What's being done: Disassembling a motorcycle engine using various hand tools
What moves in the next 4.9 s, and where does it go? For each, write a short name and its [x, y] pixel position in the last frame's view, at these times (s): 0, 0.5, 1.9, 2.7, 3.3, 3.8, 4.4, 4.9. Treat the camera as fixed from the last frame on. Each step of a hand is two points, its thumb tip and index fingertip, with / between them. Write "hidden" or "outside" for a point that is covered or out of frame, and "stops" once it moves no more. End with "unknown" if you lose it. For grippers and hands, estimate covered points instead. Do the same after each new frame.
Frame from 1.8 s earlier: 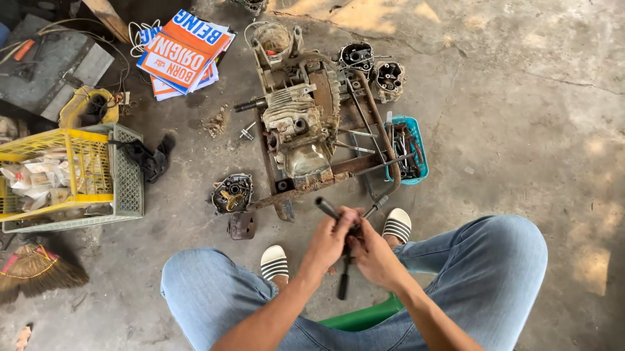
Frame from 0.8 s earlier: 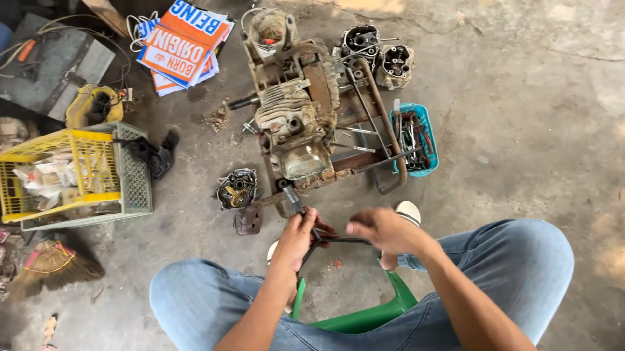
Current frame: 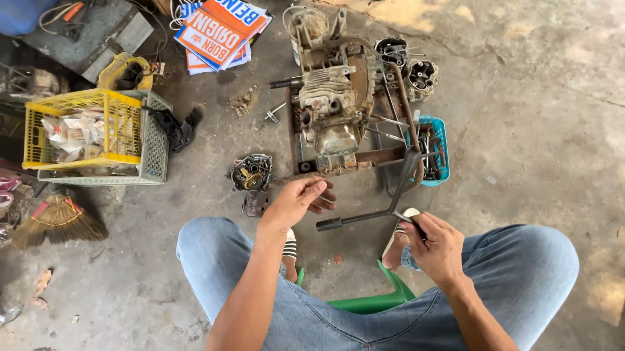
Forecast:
Y-shaped three-way socket wrench: [391, 212] [404, 194] [377, 225] [390, 207] [383, 200] [384, 200] [423, 186] [503, 138]
long T-handle socket wrench: [395, 117] [395, 117] [395, 117] [395, 117] [395, 117] [395, 117] [395, 117] [397, 101]
left hand: [325, 184]/[331, 185] [328, 184]/[339, 179] [368, 218]/[369, 223] [334, 140]/[293, 114] [358, 146]/[320, 103] [357, 143]/[321, 102] [358, 139]/[306, 102] [399, 117]/[385, 117]
right hand: [401, 222]/[411, 231] [415, 211]/[409, 226] [381, 239]/[384, 234] [381, 192]/[372, 186] [378, 183]/[366, 175] [369, 183]/[360, 174] [418, 184]/[418, 180] [494, 125]/[497, 125]

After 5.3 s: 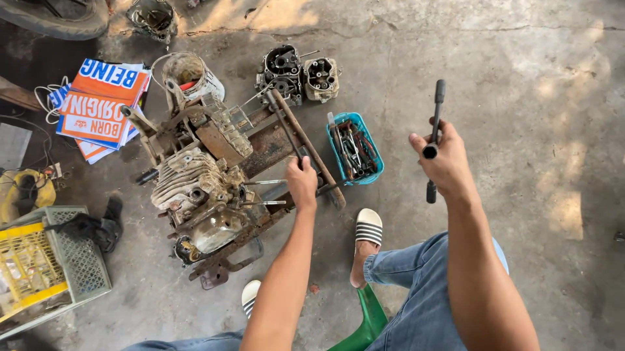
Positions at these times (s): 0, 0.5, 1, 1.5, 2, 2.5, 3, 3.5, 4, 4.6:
Y-shaped three-way socket wrench: [434, 142] [387, 154] [303, 168] stops
long T-handle socket wrench: [295, 146] [287, 257] [266, 282] [272, 293] [312, 293] [307, 295] [285, 325] [273, 282] [275, 279] [275, 288]
left hand: [307, 158]/[301, 159] [284, 284]/[285, 277] [264, 307]/[268, 303] [274, 310]/[280, 309] [314, 331]/[319, 309] [269, 251]/[279, 245] [237, 259]/[236, 252] [246, 284]/[249, 278] [267, 284]/[268, 279] [266, 293]/[270, 291]
right hand: [416, 135]/[434, 123] [382, 164]/[385, 127] [297, 163]/[297, 161] [316, 167]/[320, 160] outside/[330, 303] [337, 343]/[319, 329] outside [400, 146]/[403, 132] [367, 167]/[371, 167] [354, 188]/[356, 184]

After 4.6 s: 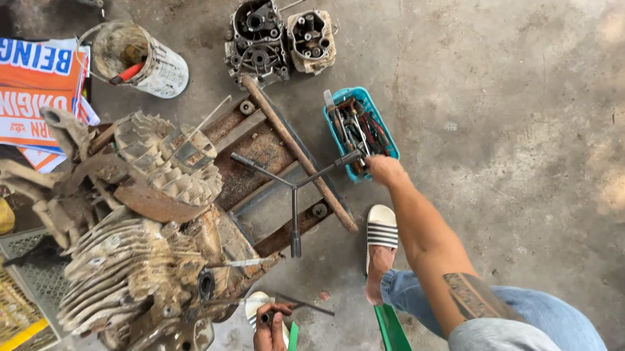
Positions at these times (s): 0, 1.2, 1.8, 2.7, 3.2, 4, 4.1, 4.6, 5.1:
long T-handle socket wrench: [286, 308] [304, 304] [298, 311] [292, 313] [294, 308] [297, 305] [296, 304] [295, 303] [305, 264]
small steel spanner: hidden [399, 210] [281, 276] [262, 287] [278, 282] [273, 289] [268, 284] [264, 280] [256, 288]
left hand: [276, 314]/[281, 310] [299, 299]/[302, 296] [289, 299]/[294, 298] [287, 304]/[293, 304] [289, 300]/[294, 297] [289, 295]/[296, 293] [288, 294]/[294, 292] [288, 293]/[293, 291] [292, 264]/[289, 253]
right hand: [370, 172]/[372, 166] [402, 203]/[393, 207] [288, 283]/[285, 291] [256, 297]/[262, 311] [288, 285]/[278, 280] [265, 293]/[262, 301] [258, 291]/[258, 299] [260, 286]/[258, 299] [249, 295]/[263, 311]

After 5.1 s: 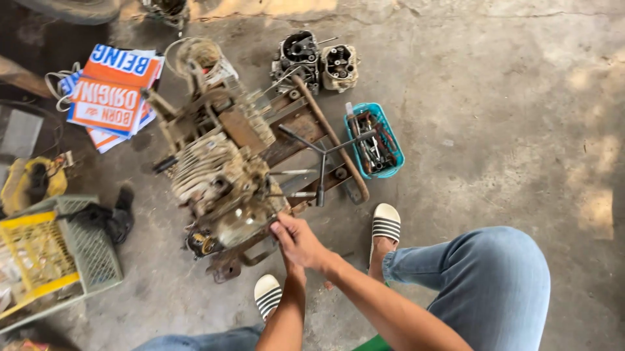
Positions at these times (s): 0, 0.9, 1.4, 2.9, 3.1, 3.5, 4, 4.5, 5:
long T-handle socket wrench: [310, 243] [322, 217] [334, 213] stops
small steel spanner: [276, 220] [268, 231] [267, 225] hidden hidden hidden hidden hidden hidden
shiny steel ring spanner: hidden hidden hidden [389, 148] [397, 152] [444, 176] [433, 180] [426, 157] [421, 190]
left hand: [298, 245]/[297, 235] [285, 256]/[285, 250] [214, 263]/[196, 269] unknown
right hand: [271, 225]/[280, 239] [270, 234]/[281, 241] [266, 230]/[270, 238] [389, 153]/[392, 150] [409, 147]/[402, 149] [448, 175]/[455, 171] [458, 181]/[450, 176] [420, 155]/[415, 160] [422, 193]/[415, 190]

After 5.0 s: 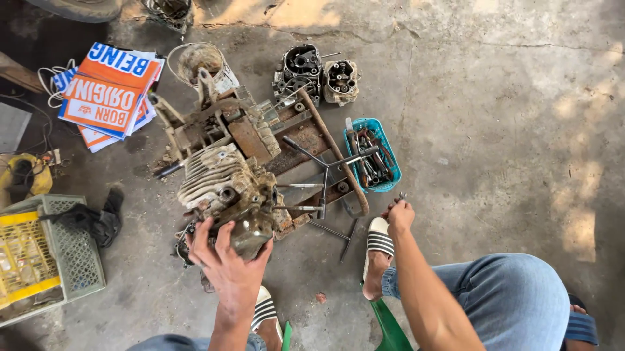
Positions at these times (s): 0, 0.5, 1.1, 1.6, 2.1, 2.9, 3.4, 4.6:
shiny steel ring spanner: [401, 199] [300, 227] [287, 222] [283, 223] [279, 221] [291, 208] [287, 219] [283, 222]
left hand: [267, 236]/[229, 224] [270, 231]/[240, 210] [278, 231]/[243, 210] [291, 234]/[239, 212] [280, 221]/[240, 202] [272, 222]/[240, 203] [282, 236]/[253, 208] [277, 226]/[250, 208]
right hand: [402, 202]/[396, 199] [305, 233]/[297, 235] [283, 226]/[274, 239] [275, 233]/[268, 239] [269, 236]/[271, 242] [293, 226]/[295, 221] [285, 227]/[274, 236] [279, 230]/[287, 234]

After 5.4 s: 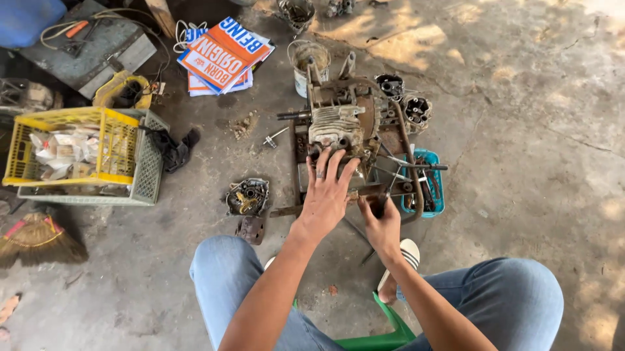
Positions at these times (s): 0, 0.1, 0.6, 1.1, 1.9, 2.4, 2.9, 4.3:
shiny steel ring spanner: [375, 200] [374, 198] [370, 198] [367, 196] [362, 195] [362, 192] [369, 186] [361, 194]
left hand: [347, 197]/[356, 161] [352, 201]/[355, 157] [359, 191]/[335, 150] [357, 189]/[333, 149] stops
right hand: [359, 203]/[364, 205] [358, 194]/[365, 193] [364, 189]/[366, 192] [360, 189]/[365, 194] [363, 198]/[350, 205] [356, 192]/[346, 193] [370, 195]/[374, 200] [356, 191]/[345, 186]

